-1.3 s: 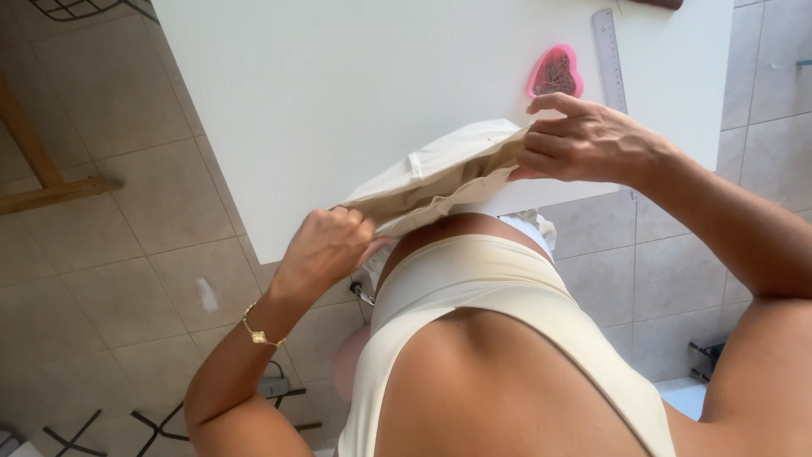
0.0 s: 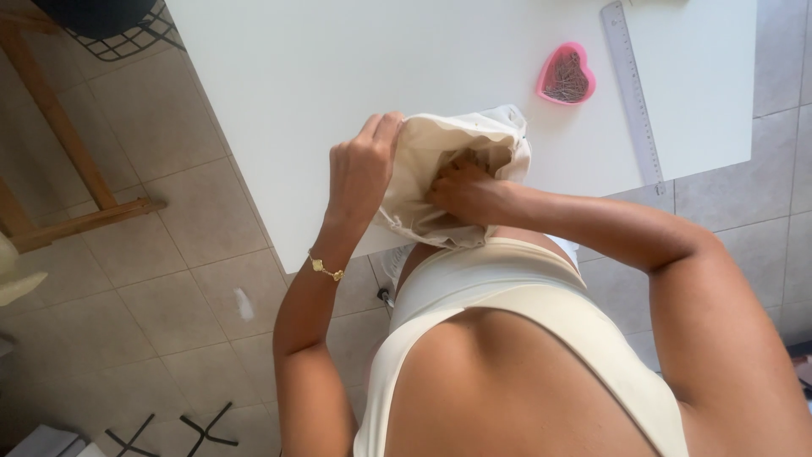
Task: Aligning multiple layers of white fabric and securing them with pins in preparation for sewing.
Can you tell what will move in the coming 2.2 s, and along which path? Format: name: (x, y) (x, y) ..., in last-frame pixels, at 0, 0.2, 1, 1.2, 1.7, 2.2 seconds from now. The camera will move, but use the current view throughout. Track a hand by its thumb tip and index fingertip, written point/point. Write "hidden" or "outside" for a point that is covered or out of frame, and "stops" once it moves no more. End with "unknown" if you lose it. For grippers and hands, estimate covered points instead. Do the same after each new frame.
cream-white fabric shorts: (453, 175) (458, 178) (447, 180) (437, 179) (424, 175) (424, 171)
left hand: (403, 126)/(398, 123) (417, 139)/(404, 138) (432, 196)/(409, 169) (416, 258)/(403, 241) (344, 158)/(307, 190) (345, 136)/(307, 164)
right hand: (448, 213)/(442, 199) (425, 189)/(422, 171) (445, 218)/(437, 187) (499, 221)/(482, 175) (497, 131)/(516, 114) (482, 125)/(514, 109)

